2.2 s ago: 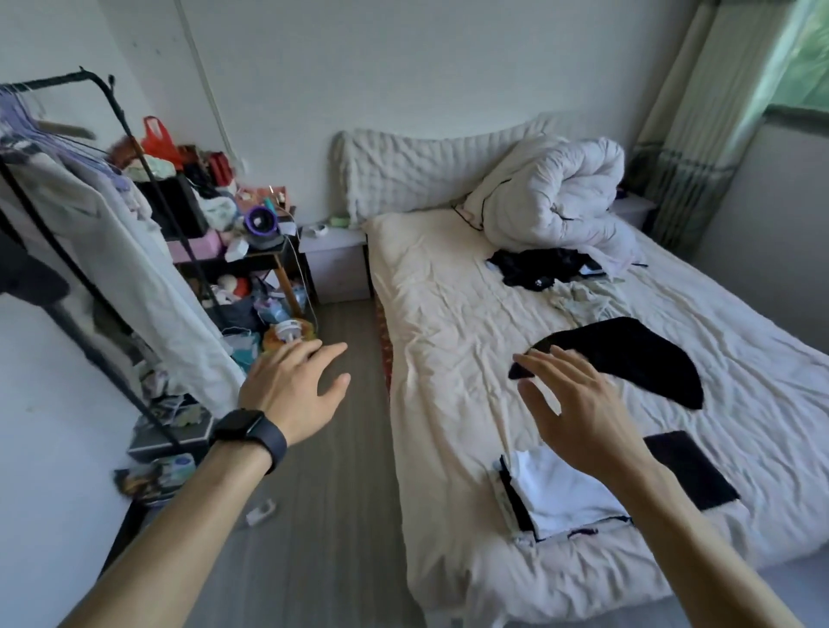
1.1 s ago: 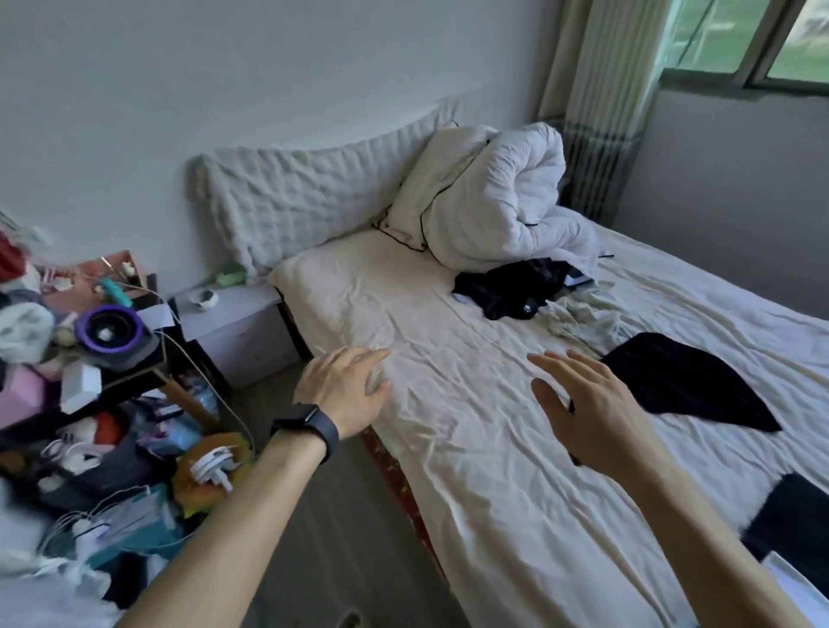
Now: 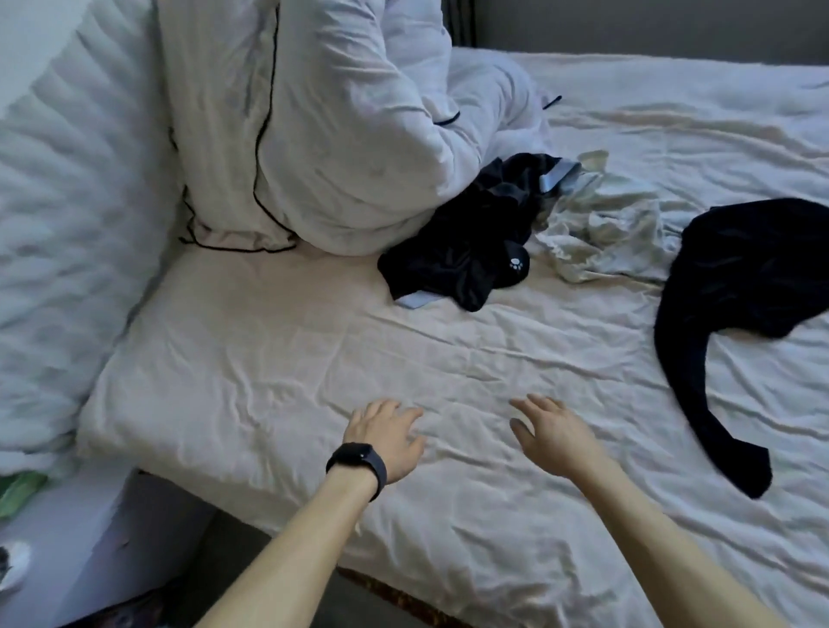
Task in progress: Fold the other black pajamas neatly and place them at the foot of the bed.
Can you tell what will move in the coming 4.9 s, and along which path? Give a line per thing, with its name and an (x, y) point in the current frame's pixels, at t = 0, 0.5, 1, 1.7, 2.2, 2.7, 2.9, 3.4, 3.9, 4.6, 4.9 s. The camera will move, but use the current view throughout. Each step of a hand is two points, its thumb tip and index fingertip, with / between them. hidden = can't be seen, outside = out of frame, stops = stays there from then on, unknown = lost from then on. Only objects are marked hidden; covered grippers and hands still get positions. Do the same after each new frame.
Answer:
black paw-print pajama shirt: (469, 237) (476, 231) (468, 278) (298, 470) (387, 431) (452, 368) (434, 349) (482, 442) (441, 381) (357, 455) (372, 418)
left hand: (425, 432)/(422, 404) (469, 311)/(472, 299) (437, 318)/(447, 321) (175, 510)/(218, 483) (113, 440)/(221, 322) unknown
right hand: (510, 418)/(510, 396) (488, 382)/(504, 356) (487, 355)/(500, 342) (335, 424)/(333, 391) unknown

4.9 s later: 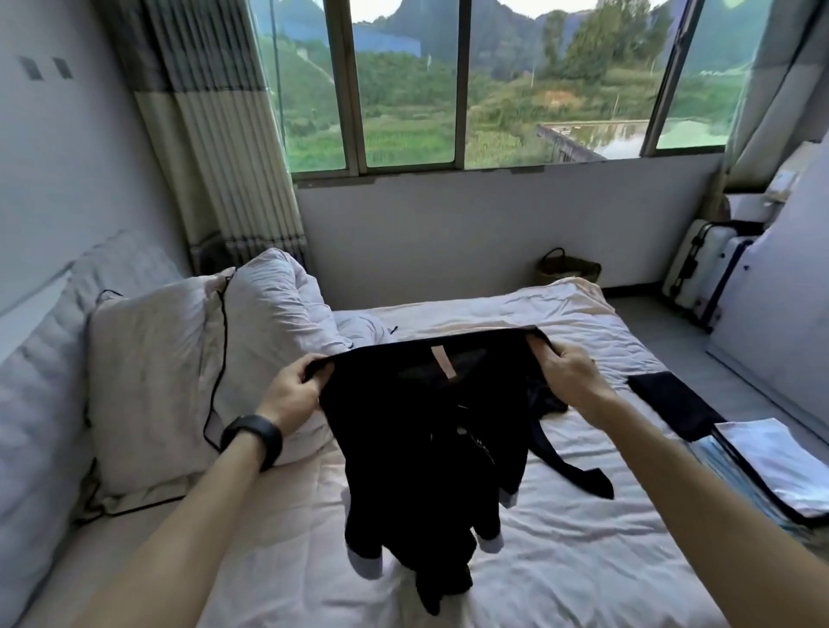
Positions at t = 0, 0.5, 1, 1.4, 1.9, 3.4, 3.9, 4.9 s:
black paw-print pajama shirt: (427, 460) (402, 497) (391, 533) (428, 520) (447, 596) (404, 563) (401, 522) (419, 539)
left hand: (330, 364)/(338, 364) (297, 436)/(278, 453) (267, 472)/(252, 474) (271, 512)/(257, 481) (271, 571)/(249, 567) (274, 468)/(270, 463) (326, 432)/(326, 432) outside
right hand: (527, 329)/(530, 365) (482, 399)/(530, 421) (507, 435)/(518, 443) (559, 402)/(557, 400) (638, 437)/(615, 420) (516, 427)/(529, 435) (462, 413)/(469, 420) outside

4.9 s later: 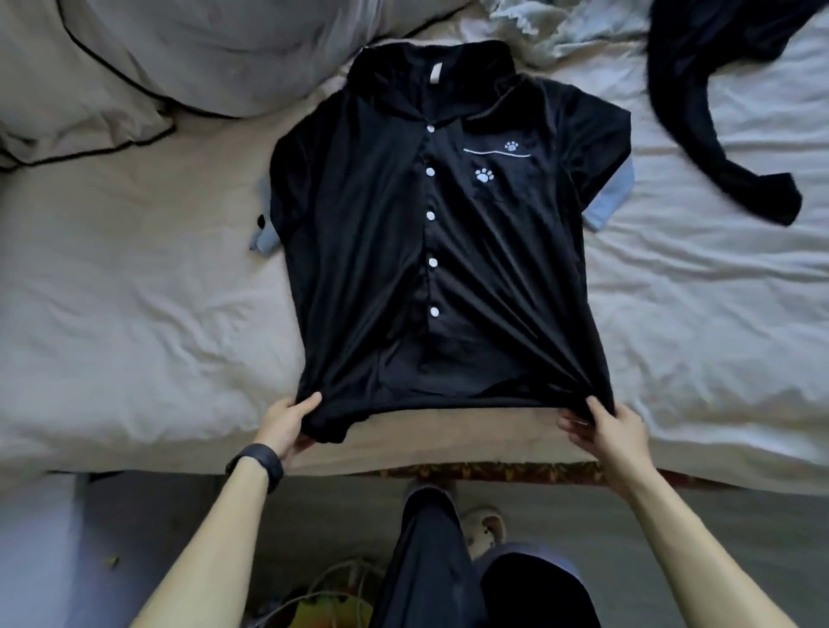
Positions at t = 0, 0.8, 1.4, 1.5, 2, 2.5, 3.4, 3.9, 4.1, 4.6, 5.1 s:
black paw-print pajama shirt: (443, 246) (451, 292) (445, 304) (445, 300) (445, 311) (447, 302) (437, 292) (458, 255) (495, 252) (522, 241) (526, 240)
left hand: (320, 394)/(323, 399) (312, 431)/(302, 453) (286, 468)/(275, 460) (311, 452)/(291, 459) (299, 485)/(294, 474) (320, 470)/(285, 439) (440, 314)/(418, 296) (602, 159)/(598, 122) (605, 158)/(608, 138) (677, 150)/(673, 142) (689, 162)/(682, 145)
right hand: (590, 399)/(579, 398) (598, 444)/(598, 464) (617, 478)/(619, 469) (594, 464)/(605, 465) (622, 489)/(625, 483) (604, 487)/(642, 501) (533, 298)/(551, 292) (612, 200)/(610, 211) (698, 182)/(689, 196) (675, 196)/(673, 212) (680, 206)/(671, 227)

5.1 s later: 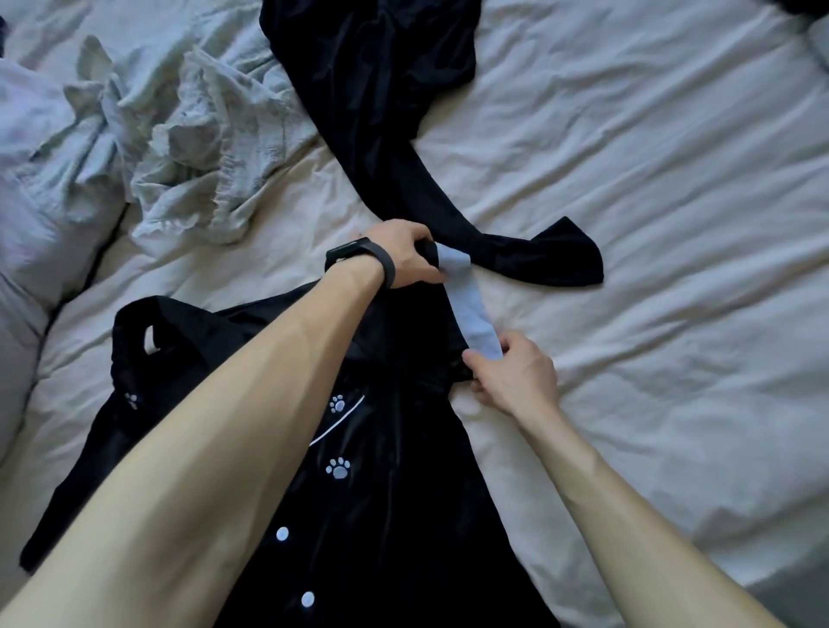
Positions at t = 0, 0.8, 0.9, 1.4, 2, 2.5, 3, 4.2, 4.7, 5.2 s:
black paw-print pajama shirt: (324, 486) (301, 544) (300, 542) (297, 540) (299, 527) (294, 528) (260, 484) (294, 506) (294, 506) (266, 534)
left hand: (447, 273)/(427, 259) (258, 511)/(301, 491) (255, 492)/(290, 467) (300, 339)/(281, 346) (293, 331)/(266, 312) (271, 450)/(254, 417) (126, 367)/(116, 355) (171, 408)/(146, 376) outside outside
right hand: (464, 345)/(477, 358) (397, 511)/(396, 483) (391, 509)/(403, 488) (392, 419)/(403, 437) (393, 436)/(422, 444) (317, 394)/(335, 379) (190, 337)/(199, 311) (225, 354)/(224, 310) (177, 611)/(169, 555) (33, 570)/(41, 543)

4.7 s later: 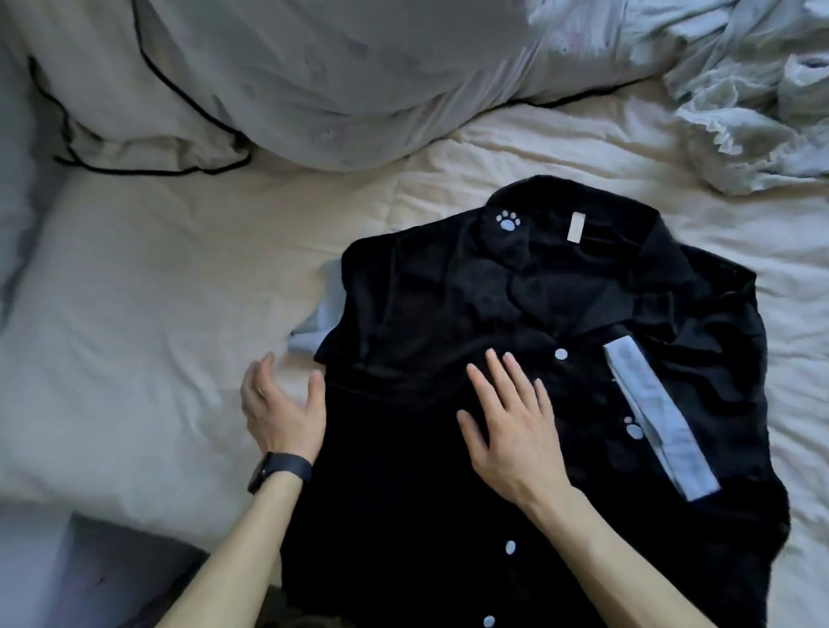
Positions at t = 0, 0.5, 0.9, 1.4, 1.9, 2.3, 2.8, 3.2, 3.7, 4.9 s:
black paw-print pajama shirt: (538, 427) (496, 412) (471, 395) (490, 425) (531, 462) (524, 448) (526, 441) (526, 442) (526, 442) (522, 433)
left hand: (318, 374)/(274, 359) (299, 320)/(292, 339) (280, 307)/(268, 313) (305, 336)/(307, 324) (376, 396)/(370, 355) (323, 364)/(337, 359) (349, 338)/(339, 324) (431, 320)/(423, 269) (476, 350)/(472, 295) (316, 615)/(296, 581)
right hand: (465, 414)/(475, 366) (334, 266)/(346, 252) (286, 243)/(290, 208) (377, 289)/(358, 267) (437, 289)/(482, 278) (402, 241)/(416, 239) (436, 267)/(442, 247) (557, 380)/(590, 358) (613, 387)/(651, 359) outside

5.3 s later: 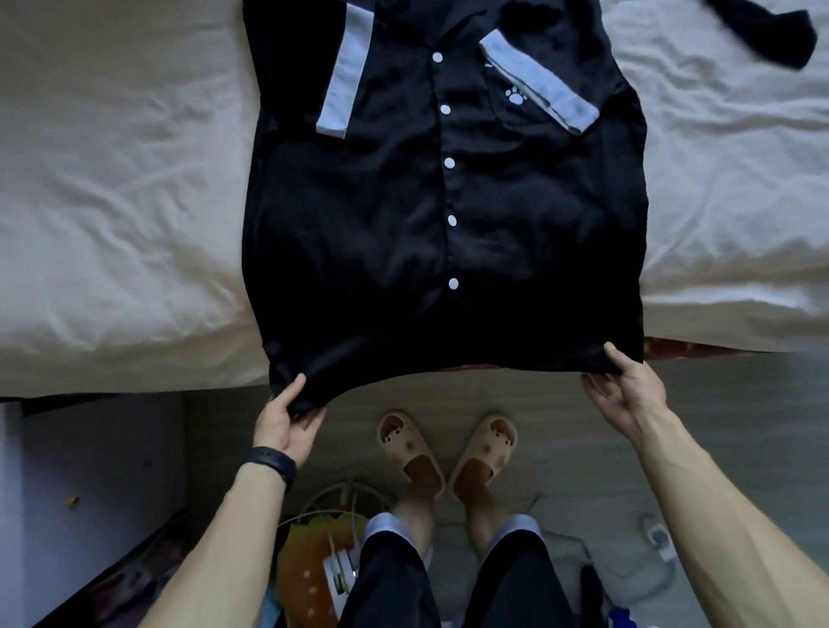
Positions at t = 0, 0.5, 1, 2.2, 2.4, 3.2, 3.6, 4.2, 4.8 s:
black paw-print pajama shirt: (447, 188) (464, 185) (491, 308) (431, 109) (433, 111) (436, 83) (442, 70) (430, 73) (430, 73)
left hand: (307, 381)/(303, 376) (260, 397)/(231, 388) (227, 580)/(173, 550) (318, 17)/outside outside (244, 36)/(213, 49) (228, 2)/(217, 21) (410, 115)/(393, 75) (500, 203)/(491, 158)
right hand: (601, 346)/(604, 339) (712, 360)/(738, 355) (828, 521)/outside outside outside outside outside (471, 107)/(483, 70) (568, 170)/(580, 136)

